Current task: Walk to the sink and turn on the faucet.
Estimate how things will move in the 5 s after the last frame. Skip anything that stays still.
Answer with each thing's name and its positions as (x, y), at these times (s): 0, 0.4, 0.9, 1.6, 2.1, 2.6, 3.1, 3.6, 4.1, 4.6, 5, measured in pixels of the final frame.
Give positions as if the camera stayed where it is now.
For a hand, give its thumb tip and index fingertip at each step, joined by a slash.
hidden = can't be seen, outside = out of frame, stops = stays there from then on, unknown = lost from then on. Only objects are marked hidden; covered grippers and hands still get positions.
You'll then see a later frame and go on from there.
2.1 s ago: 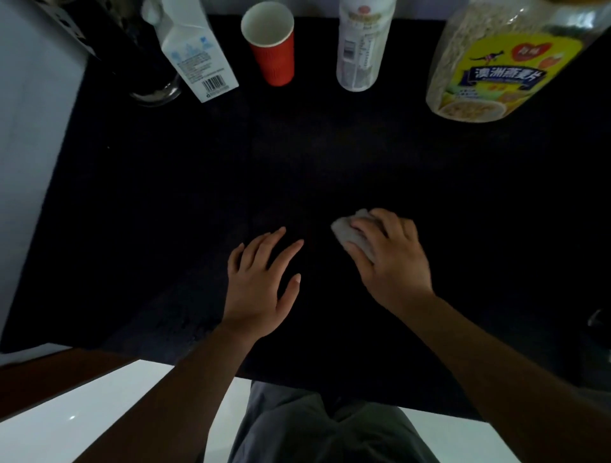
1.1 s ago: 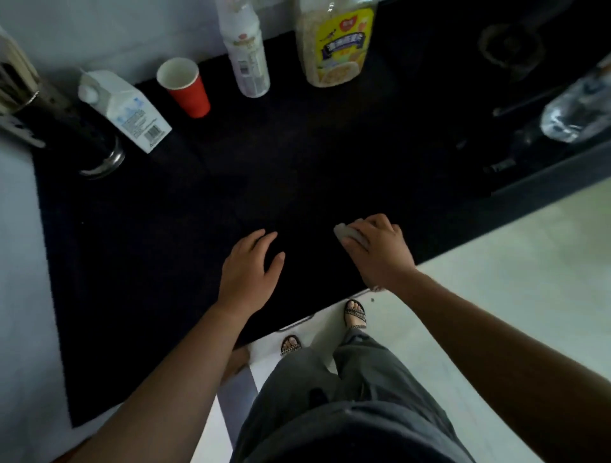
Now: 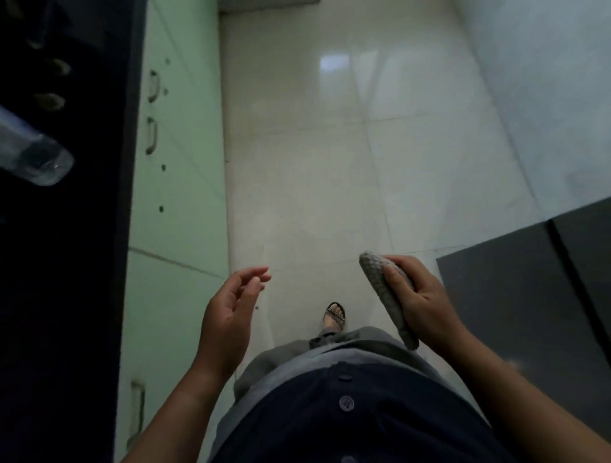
gray rag: (387, 294) (458, 218) (436, 4) outside outside outside outside outside outside outside outside
left hand: (258, 282)/(270, 273) (347, 153)/(351, 162) outside outside outside outside outside outside outside outside outside
right hand: (385, 269)/(372, 261) (465, 194)/(452, 191) outside outside outside outside outside outside outside outside outside

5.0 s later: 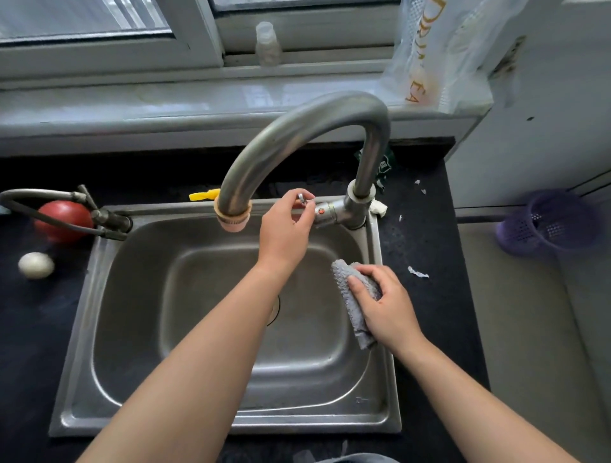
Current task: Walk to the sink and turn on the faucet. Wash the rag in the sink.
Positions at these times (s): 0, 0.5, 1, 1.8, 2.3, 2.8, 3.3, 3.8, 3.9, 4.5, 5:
gray rag: (353, 301) (348, 296) (258, 279) (266, 273) (260, 272) (256, 310) (241, 311) (248, 294) (250, 295) (246, 289) (267, 294)
left hand: (311, 203)/(314, 202) (298, 217)/(293, 205) (242, 263)/(248, 259) (262, 285)/(246, 271) (253, 274)/(238, 263) (256, 269)/(264, 265) (239, 261)/(251, 247) (245, 277)/(244, 264) (236, 270)/(235, 276) (223, 250)/(249, 253) (261, 254)/(279, 270)
right hand: (349, 279)/(349, 270) (344, 273)/(342, 264) (251, 265)/(251, 253) (280, 263)/(276, 258) (281, 248)/(272, 249) (253, 271)/(259, 274) (279, 267)/(280, 268) (260, 271)/(276, 274) (265, 272)/(282, 275) (247, 243)/(246, 260) (271, 242)/(272, 257)

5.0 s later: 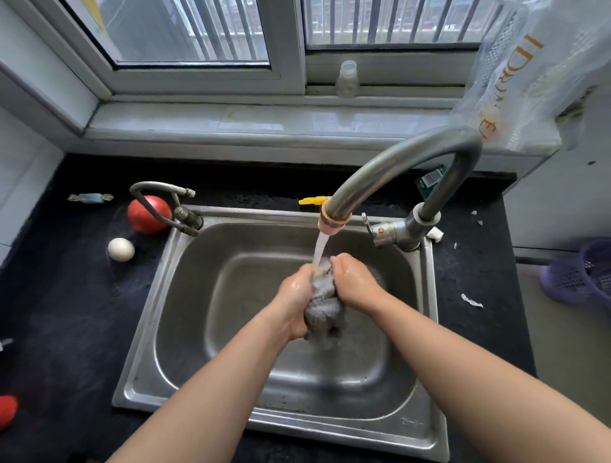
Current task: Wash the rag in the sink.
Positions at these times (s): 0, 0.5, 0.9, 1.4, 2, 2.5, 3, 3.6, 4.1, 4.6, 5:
gray rag: (325, 301) (318, 289) (324, 288) (310, 288) (313, 262) (339, 289) (341, 313) (321, 305) (339, 301) (333, 290) (335, 298)
left hand: (325, 262)/(339, 279) (320, 306)/(292, 247) (312, 267)/(308, 289) (297, 263)/(317, 281) (297, 264)/(302, 258) (317, 291)/(318, 281) (329, 274)/(329, 278) (305, 280)/(311, 292) (329, 274)/(323, 279) (318, 275)/(310, 284) (339, 289)/(335, 293)
right hand: (332, 253)/(329, 267) (330, 297)/(329, 260) (345, 292)/(347, 290) (331, 297)/(322, 285) (338, 247)/(341, 212) (365, 270)/(364, 253) (336, 278)/(332, 282) (338, 276)/(324, 295) (328, 278)/(328, 281) (351, 255)/(335, 283) (322, 297)/(321, 298)

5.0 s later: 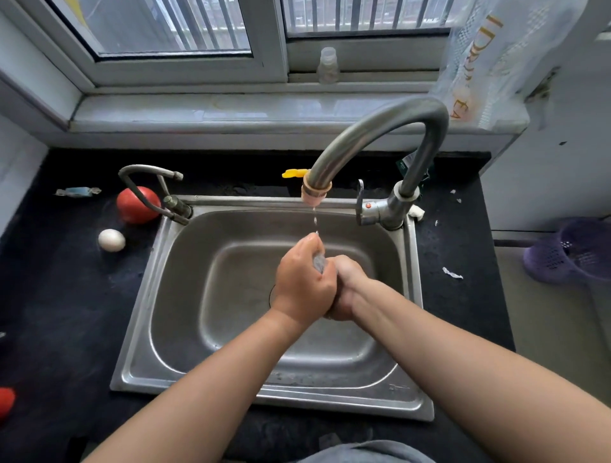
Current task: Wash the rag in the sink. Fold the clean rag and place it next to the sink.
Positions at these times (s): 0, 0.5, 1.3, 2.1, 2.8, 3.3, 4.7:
gray rag: (322, 270) (327, 268) (334, 281) (358, 293) (332, 291) (358, 307) (457, 317)
left hand: (325, 261)/(320, 263) (309, 258)/(301, 260) (338, 267)/(332, 267) (322, 270)/(315, 280) (290, 261)/(284, 270) (289, 253)/(288, 258) (420, 322)/(391, 308)
right hand: (310, 272)/(309, 272) (324, 246)/(322, 247) (315, 265)/(315, 272) (369, 282)/(364, 268) (374, 273)/(380, 280) (439, 284)/(451, 301) (504, 334)/(527, 360)

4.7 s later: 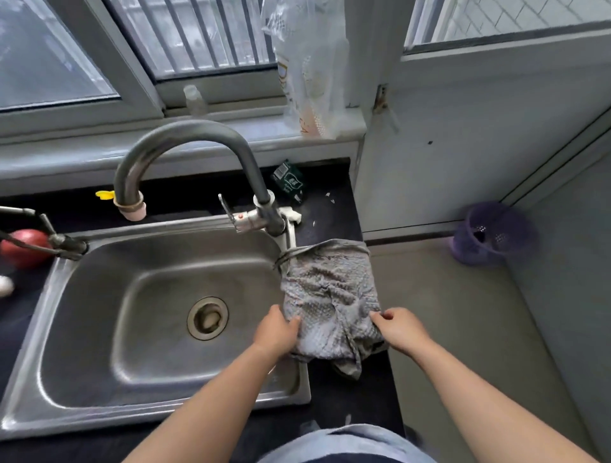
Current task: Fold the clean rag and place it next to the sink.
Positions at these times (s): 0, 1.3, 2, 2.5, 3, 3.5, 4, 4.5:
gray rag: (329, 304) (306, 300) (312, 329) (308, 297) (335, 309) (336, 297) (340, 327) (339, 339)
left hand: (297, 314)/(278, 306) (212, 278)/(208, 279) (299, 293)/(306, 294) (277, 273)/(289, 280) (285, 280)/(297, 277) (286, 314)/(298, 306) (301, 304)/(300, 288) (314, 328)/(308, 325)
right hand: (370, 311)/(384, 330) (387, 288)/(394, 296) (318, 320)/(302, 314) (334, 296)/(321, 265) (359, 315)/(366, 302) (384, 327)/(374, 320) (373, 314)/(376, 303) (359, 312)/(362, 308)

